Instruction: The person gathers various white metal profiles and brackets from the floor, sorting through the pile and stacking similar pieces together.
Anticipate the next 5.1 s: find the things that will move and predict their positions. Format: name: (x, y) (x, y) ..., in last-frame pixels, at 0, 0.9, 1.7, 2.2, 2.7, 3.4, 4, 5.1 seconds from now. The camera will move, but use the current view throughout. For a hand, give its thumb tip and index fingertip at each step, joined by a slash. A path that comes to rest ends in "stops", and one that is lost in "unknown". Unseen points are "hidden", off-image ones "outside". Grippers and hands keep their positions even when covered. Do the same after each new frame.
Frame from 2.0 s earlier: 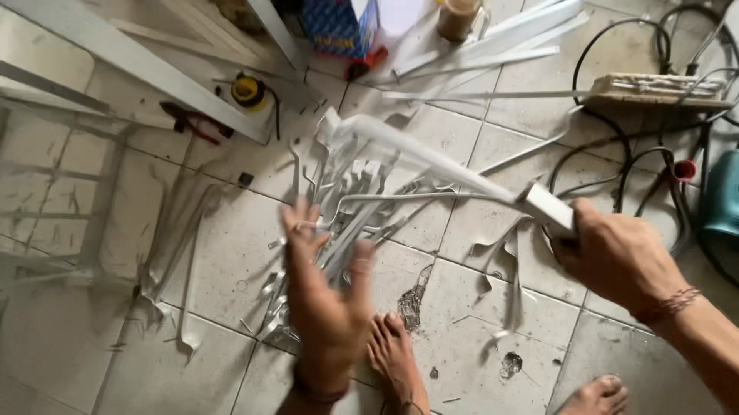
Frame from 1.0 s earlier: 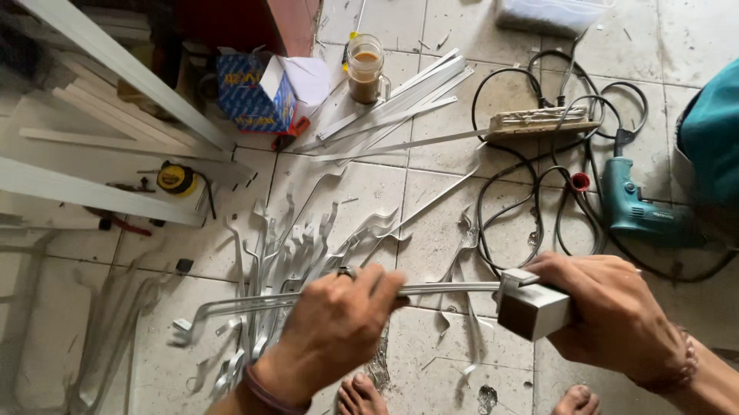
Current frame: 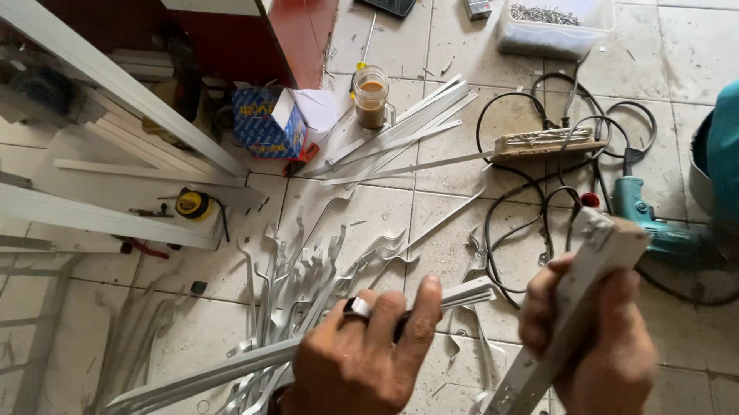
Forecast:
perforated square metal tube bending tool: (560, 323) (498, 342) (463, 311) (503, 365) (487, 369) (480, 366) (503, 349) (598, 323)
bundle of white metal strips with curved ends: (306, 348) (374, 332) (356, 317) (326, 375) (307, 363) (291, 371) (279, 348) (256, 352)
left hand: (395, 294)/(436, 277) (412, 336)/(438, 311) (398, 314)/(406, 312) (446, 328)/(445, 349) (446, 325)/(424, 339) (437, 346)/(418, 352) (420, 320)/(441, 295) (412, 326)/(438, 307)
right hand: (598, 283)/(528, 274) (459, 327)/(456, 305) (454, 314)/(449, 271) (503, 316)/(469, 310) (494, 325)/(467, 332) (451, 356)/(443, 331) (463, 312)/(461, 307) (479, 346)/(495, 321)

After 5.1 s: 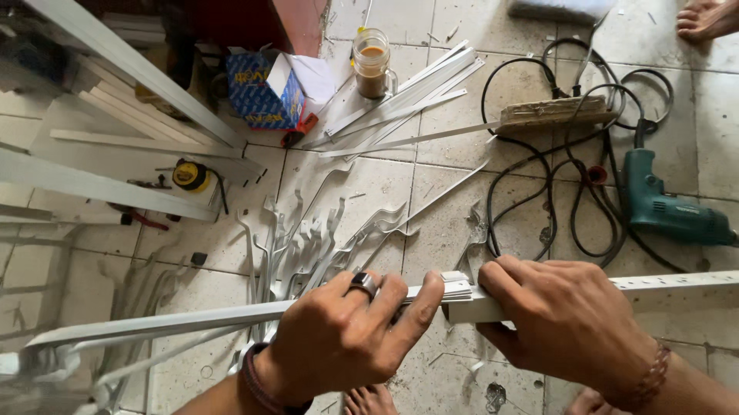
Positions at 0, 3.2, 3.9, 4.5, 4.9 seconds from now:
perforated square metal tube bending tool: (606, 295) hidden (624, 253) (600, 300) (623, 323)
bundle of white metal strips with curved ends: (248, 316) (385, 292) (321, 309) (327, 394) (253, 348)
left hand: (410, 294)/(438, 274) outside (475, 384)/(473, 399) outside (454, 354)/(439, 324)
right hand: (480, 317)/(498, 293) outside (552, 359)/(568, 365) (504, 386)/(529, 382) (502, 345)/(524, 337)

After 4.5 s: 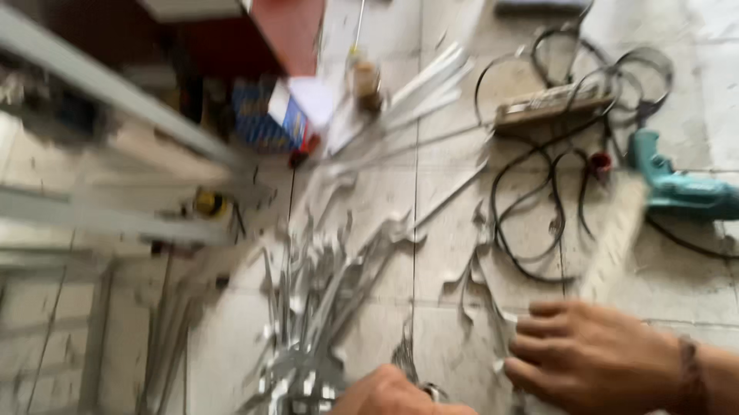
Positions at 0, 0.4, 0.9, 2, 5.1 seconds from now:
perforated square metal tube bending tool: (595, 288) (610, 307) (592, 315) (573, 269) hidden
bundle of white metal strips with curved ends: (335, 386) (263, 342) (277, 308) (447, 290) hidden
bundle of flat white metal strips: (404, 101) (404, 101) (404, 101) (404, 101) (419, 97)
left hand: (452, 401)/outside (439, 340)/(430, 316) (433, 303)/(434, 299) (470, 283)/(448, 218) (386, 140)/(381, 143)
right hand: (508, 377)/(532, 373) (502, 337)/(523, 328) (503, 325)/(497, 308) (503, 254)/(527, 243) unknown

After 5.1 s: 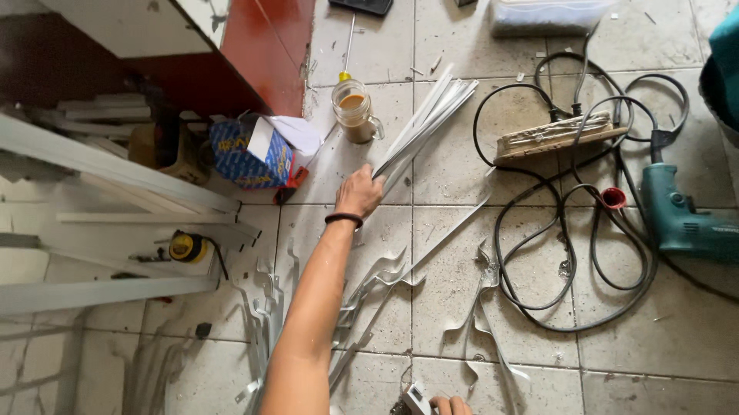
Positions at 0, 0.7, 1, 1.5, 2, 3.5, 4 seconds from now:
perforated square metal tube bending tool: hidden (430, 407) outside stops
bundle of flat white metal strips: (410, 136) (417, 146) (415, 163) (320, 223) (375, 238) (402, 354) (401, 339)
small bunch of straight white metal strips: (427, 115) (433, 132) (436, 149) (432, 227) (419, 146) stops
left hand: (377, 180)/(373, 182) (398, 185)/(394, 187) (412, 232)/(408, 235) (361, 315)/(361, 307) (394, 358)/(407, 362) (443, 385)/(396, 394) (414, 368)/(393, 356)

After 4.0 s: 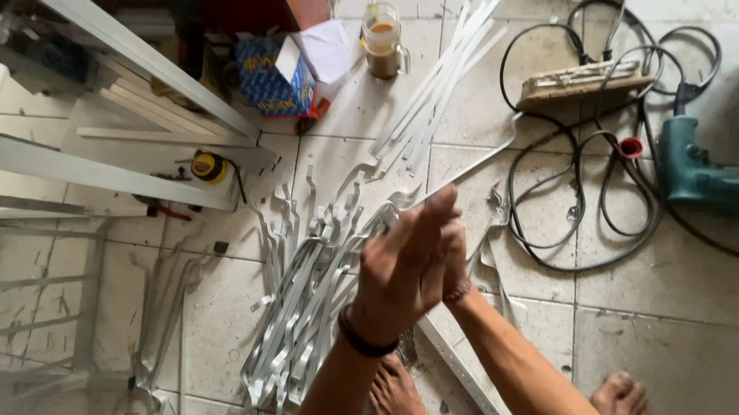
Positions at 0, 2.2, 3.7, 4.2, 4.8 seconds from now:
perforated square metal tube bending tool: (456, 367) (472, 345) (657, 273) (642, 299) (682, 290)
bundle of flat white metal strips: (430, 231) (296, 233) (320, 354) (315, 349) (322, 308)
left hand: (449, 235)/(442, 201) (300, 220)/(312, 230) (484, 322)/(481, 320) (484, 310)/(495, 291) (479, 287)/(492, 269)
right hand: (421, 233)/(415, 241) (431, 349)/(452, 305) (547, 268)/(601, 288) (572, 320)/(589, 276) (582, 307)/(627, 261)

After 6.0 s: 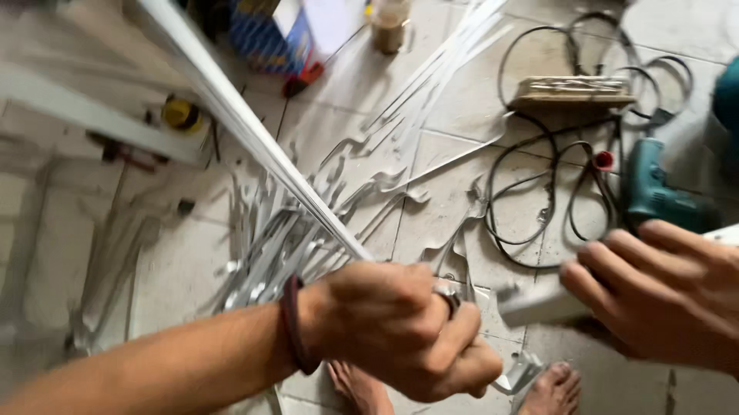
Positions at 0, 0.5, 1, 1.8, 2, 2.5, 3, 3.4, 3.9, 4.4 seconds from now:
perforated square metal tube bending tool: (635, 277) (664, 318) (683, 313) (688, 256) outside (636, 320) (452, 323) (446, 334) (432, 359) (432, 359)
bundle of flat white metal strips: (306, 196) (283, 208) (305, 193) (644, 224) (685, 206) (439, 83) hidden (174, 342) (365, 309) (225, 398)
left hand: (504, 380)/(454, 346) (501, 266)/(474, 267) (521, 237)/(502, 224) (704, 216)/(691, 143) (727, 225)/(707, 134) (431, 102)/(435, 120) unknown
right hand: (558, 338)/(588, 284) (551, 328)/(569, 273) (566, 309)/(594, 255) (643, 219)/(646, 217) (682, 220)/(667, 218) (562, 271)/(565, 268) (432, 315)/(428, 293) (403, 343)/(398, 332) (462, 317)/(473, 319) (427, 302)/(433, 264)

